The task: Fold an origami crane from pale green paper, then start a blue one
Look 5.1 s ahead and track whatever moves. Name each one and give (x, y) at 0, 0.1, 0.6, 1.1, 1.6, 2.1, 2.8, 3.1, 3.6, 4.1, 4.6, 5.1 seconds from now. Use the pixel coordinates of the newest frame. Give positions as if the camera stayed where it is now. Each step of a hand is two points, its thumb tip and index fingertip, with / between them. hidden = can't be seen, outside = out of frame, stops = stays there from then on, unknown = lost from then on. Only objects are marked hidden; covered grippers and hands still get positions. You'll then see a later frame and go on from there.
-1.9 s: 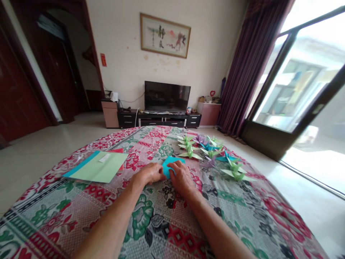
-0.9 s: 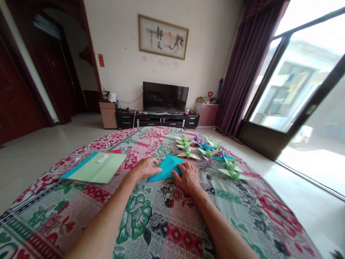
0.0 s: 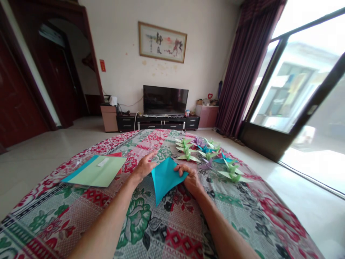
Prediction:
blue origami paper: (167, 178) (167, 178) (171, 171) (166, 158) (166, 165) (168, 164) (168, 166) (168, 167) (169, 167) (168, 166) (168, 165) (166, 163)
right hand: (181, 174)/(181, 178) (179, 171)/(182, 177) (188, 165)/(184, 160) (168, 178)/(165, 164) (175, 181)/(170, 179) (181, 176)/(177, 173) (169, 178)/(171, 181) (166, 177)/(170, 182) (167, 176)/(168, 181) (169, 174)/(170, 180) (168, 177)/(172, 181) (159, 191)/(160, 178)

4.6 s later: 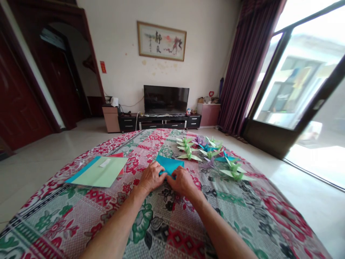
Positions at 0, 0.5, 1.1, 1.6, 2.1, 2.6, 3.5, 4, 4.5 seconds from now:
left hand: (166, 173)/(165, 172) (160, 168)/(162, 168) (161, 169)/(161, 167) (159, 169)/(160, 163) (161, 172)/(160, 163) stops
right hand: (170, 176)/(173, 180) (161, 191)/(161, 178) (169, 190)/(164, 186) (169, 188)/(163, 185) (169, 188)/(163, 187) (170, 188)/(163, 187) (168, 186)/(160, 182) (168, 188)/(159, 185) (168, 188)/(160, 185)

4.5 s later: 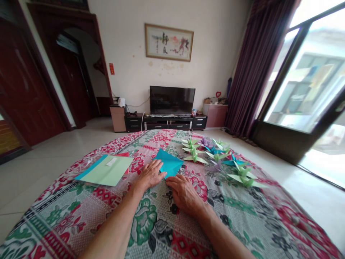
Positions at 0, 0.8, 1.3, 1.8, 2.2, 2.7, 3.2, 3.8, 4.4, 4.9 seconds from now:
blue origami paper: (169, 164) (169, 164) (169, 160) (169, 160) (169, 161) (167, 160) (170, 170) (167, 171) (170, 171) (171, 170)
left hand: (165, 172)/(164, 163) (165, 173)/(164, 163) (166, 173)/(164, 164) (163, 170)/(165, 164) (160, 164)/(162, 162) (150, 154)/(153, 154) (160, 170)/(164, 169) (161, 168)/(164, 168) (163, 171)/(167, 173) (167, 174)/(162, 179)
right hand: (173, 190)/(165, 187) (173, 190)/(165, 188) (168, 176)/(165, 177) (167, 177)/(163, 176) (166, 177)/(161, 177) (166, 177)/(161, 178) (160, 186)/(156, 185) (182, 183)/(174, 181) (179, 174)/(174, 173) (178, 171)/(176, 164)

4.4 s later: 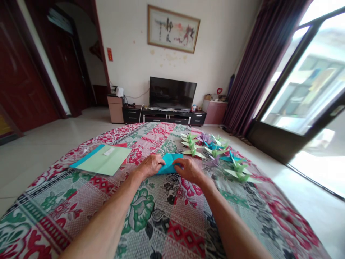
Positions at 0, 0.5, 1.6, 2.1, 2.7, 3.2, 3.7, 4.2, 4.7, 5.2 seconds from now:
left hand: (162, 164)/(165, 165) (165, 167)/(160, 171) (165, 166)/(169, 163) (166, 167)/(169, 164) (165, 166)/(169, 164) (155, 169)/(161, 165) (146, 174)/(159, 168) (148, 173)/(158, 168) (145, 175)/(153, 169) (163, 165)/(166, 162)
right hand: (177, 167)/(172, 166) (177, 163)/(175, 157) (177, 165)/(175, 166) (177, 164)/(175, 166) (176, 164)/(170, 163) stops

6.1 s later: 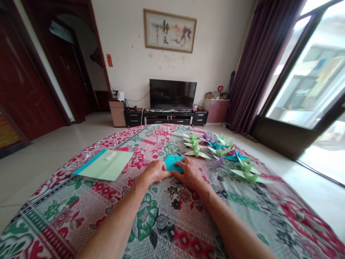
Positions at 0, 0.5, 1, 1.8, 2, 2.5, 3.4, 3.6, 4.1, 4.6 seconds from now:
blue origami paper: (172, 163) (173, 164) (175, 165) (171, 163) (169, 162) (168, 163) (169, 163) (166, 168) (163, 172) (166, 165)
left hand: (169, 173)/(166, 175) (167, 175)/(166, 174) (167, 176)/(166, 174) (157, 179)/(157, 178) (155, 179)/(153, 180) (149, 180)/(147, 181) (158, 160)/(161, 156) (160, 160)/(161, 153) (153, 163)/(157, 155) (155, 168)/(157, 166)
right hand: (173, 172)/(174, 165) (179, 170)/(177, 161) (187, 164)/(182, 161) (166, 172)/(166, 170) (164, 173)/(166, 169) (164, 174)/(166, 169) (166, 175)/(162, 174) (165, 180)/(162, 182) (158, 192)/(161, 172) (182, 172)/(175, 167)

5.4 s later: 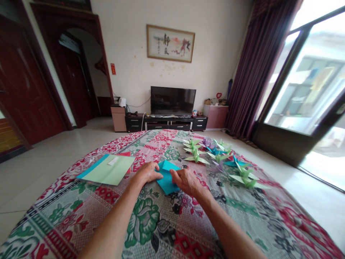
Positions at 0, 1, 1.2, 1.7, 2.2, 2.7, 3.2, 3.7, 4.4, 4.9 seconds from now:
blue origami paper: (167, 177) (169, 175) (170, 176) (168, 165) (168, 164) (168, 164) (171, 164) stops
left hand: (161, 177)/(159, 172) (156, 167)/(156, 162) (157, 168)/(161, 161) (160, 168)/(162, 166) (151, 164)/(157, 160) (163, 168)/(164, 169) (160, 160)/(161, 158) (169, 172)/(166, 170) (170, 171)/(165, 164) (169, 170)/(166, 168)
right hand: (172, 171)/(176, 183) (181, 182)/(174, 168) (182, 178)/(176, 171) (171, 176)/(171, 175) (172, 178)/(173, 182) (175, 177)/(177, 178) (178, 172)/(179, 179) (177, 176)/(178, 180) (183, 180)/(177, 181) (178, 179)/(172, 179)

